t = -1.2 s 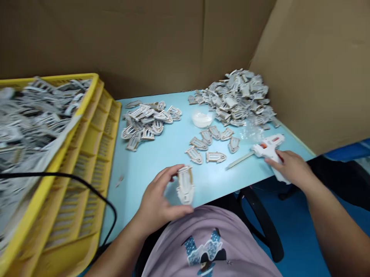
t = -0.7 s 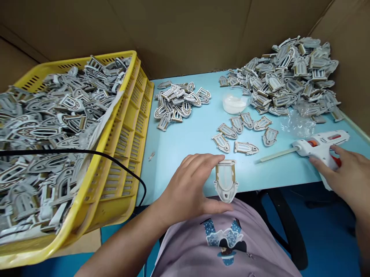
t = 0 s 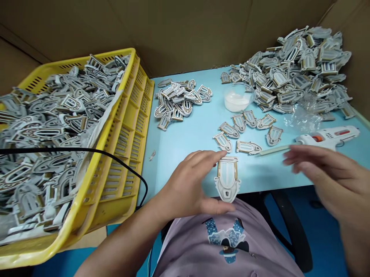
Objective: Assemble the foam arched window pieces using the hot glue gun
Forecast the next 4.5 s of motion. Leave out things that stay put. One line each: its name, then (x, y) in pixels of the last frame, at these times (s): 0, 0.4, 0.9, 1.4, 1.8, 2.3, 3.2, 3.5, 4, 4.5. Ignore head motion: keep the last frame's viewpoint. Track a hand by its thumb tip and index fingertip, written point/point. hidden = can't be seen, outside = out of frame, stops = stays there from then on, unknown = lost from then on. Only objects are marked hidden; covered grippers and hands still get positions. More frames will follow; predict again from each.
white and gold foam arched window: (227, 179) (216, 160) (190, 137) (194, 144) (186, 141) (187, 141) (193, 147) (193, 146) (200, 149) (201, 149)
left hand: (237, 220)/(229, 155) (223, 195)/(217, 128) (195, 152)/(192, 126) (182, 141)/(206, 146) (173, 137)/(202, 138) (174, 137)/(202, 140) (180, 142)/(206, 132) (181, 141)/(206, 132) (192, 144)/(212, 139) (199, 146)/(214, 139)
right hand: (295, 161)/(288, 147) (221, 138)/(218, 135) (204, 129)/(211, 131) (209, 140)/(201, 136) (208, 146)/(206, 133) (206, 148)/(202, 129) (207, 145)/(203, 149) (211, 142)/(207, 144) (212, 136)/(212, 139) (210, 140)/(207, 142)

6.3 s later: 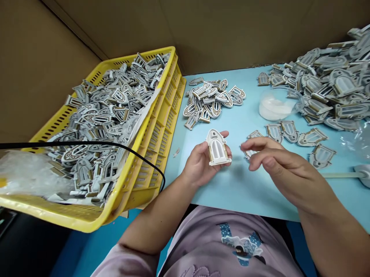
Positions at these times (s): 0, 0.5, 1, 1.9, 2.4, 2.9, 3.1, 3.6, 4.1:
white and gold foam arched window: (217, 148) (220, 156) (219, 154) (218, 150) stops
white and gold foam arched window: (249, 152) (249, 152) (249, 152) (243, 164) (247, 181) (240, 178) (241, 177) (238, 176) (243, 181)
left hand: (208, 140)/(228, 134) (226, 158)/(222, 146) (233, 155)/(253, 141) (240, 170)/(246, 160) (242, 193)/(248, 176) (236, 188)/(239, 172) (234, 188)/(239, 173) (236, 189)/(234, 171) (239, 197)/(237, 176)
right hand: (260, 161)/(251, 172) (360, 239)/(347, 268) (304, 220)/(295, 235) (260, 176)/(257, 179) (257, 202)/(253, 179) (273, 217)/(259, 221) (282, 239)/(274, 261) (248, 213)/(242, 207) (256, 221)/(252, 213)

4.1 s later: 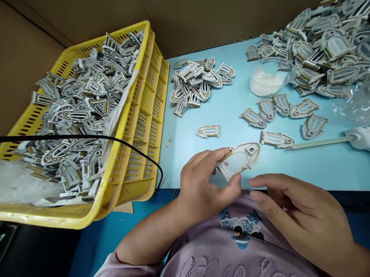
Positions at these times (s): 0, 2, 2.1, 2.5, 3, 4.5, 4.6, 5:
white and gold foam arched window: (239, 160) (222, 158) (228, 163) (249, 172) (261, 181) (207, 150) (205, 147) (207, 146)
left hand: (234, 173)/(231, 152) (220, 168)/(219, 155) (223, 171)/(221, 157) (241, 184)/(239, 162) (240, 191)/(244, 170) (203, 158)/(201, 148) (200, 154)/(197, 146) (235, 129)/(249, 114)

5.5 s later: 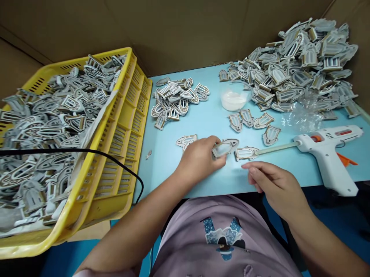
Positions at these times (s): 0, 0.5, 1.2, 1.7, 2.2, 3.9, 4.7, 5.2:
white and gold foam arched window: (225, 148) (222, 185) (207, 169) (207, 173) (207, 174) (212, 178) (213, 185) (211, 185)
left hand: (221, 157)/(220, 147) (213, 186)/(226, 202) (206, 181)/(204, 185) (204, 182)/(202, 184) (207, 184)/(204, 185) (209, 187)/(210, 189) (212, 194)/(214, 196) (211, 197)/(215, 197)
right hand: (251, 167)/(245, 170) (228, 166)/(227, 172) (215, 182)/(213, 185) (221, 185)/(220, 189) (216, 188)/(213, 192) (221, 182)/(227, 172) (224, 179)/(222, 182) (220, 184)/(220, 188)

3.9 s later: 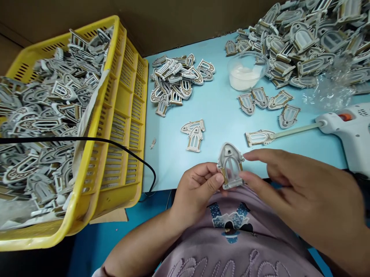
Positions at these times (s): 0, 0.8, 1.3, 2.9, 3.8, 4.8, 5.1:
white and gold foam arched window: (231, 166) (232, 174) (228, 173) (233, 180) (230, 136) stops
white and gold foam arched window: (259, 138) (259, 138) (259, 138) (259, 138) (259, 138) (235, 171) (231, 177)
left hand: (225, 176)/(226, 178) (229, 183)/(230, 186) (227, 186)/(230, 186) (228, 190)/(231, 191) (222, 140)/(218, 133) (243, 200)/(228, 167) (219, 179)/(230, 191)
right hand: (241, 171)/(246, 159) (243, 167)/(239, 170) (237, 172)/(237, 177) (253, 166)/(255, 176) (335, 160)/(338, 164) (256, 162)/(262, 165) (243, 171)/(251, 172)

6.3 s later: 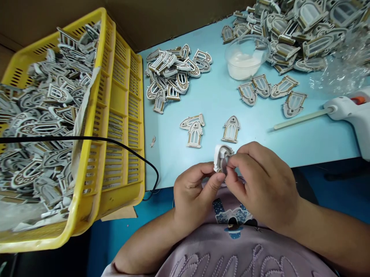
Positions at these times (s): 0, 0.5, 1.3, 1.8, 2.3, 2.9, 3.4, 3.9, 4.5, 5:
white and gold foam arched window: (223, 159) (226, 163) (226, 162) (227, 164) (229, 167) (235, 174) (233, 171) (222, 165) (221, 146) (221, 147)
left hand: (223, 174)/(222, 172) (221, 168)/(217, 174) (218, 172)/(218, 172) (220, 172)/(219, 173) (224, 178)/(223, 182) (224, 180)/(223, 182) (225, 174)/(223, 179) (217, 169)/(215, 174) (215, 144)/(213, 140) (259, 94)/(236, 92)
right hand: (234, 165)/(232, 173) (263, 168)/(259, 170) (241, 187)/(225, 171) (238, 171)/(241, 153) (241, 161)/(239, 161) (254, 155)/(257, 167) unknown

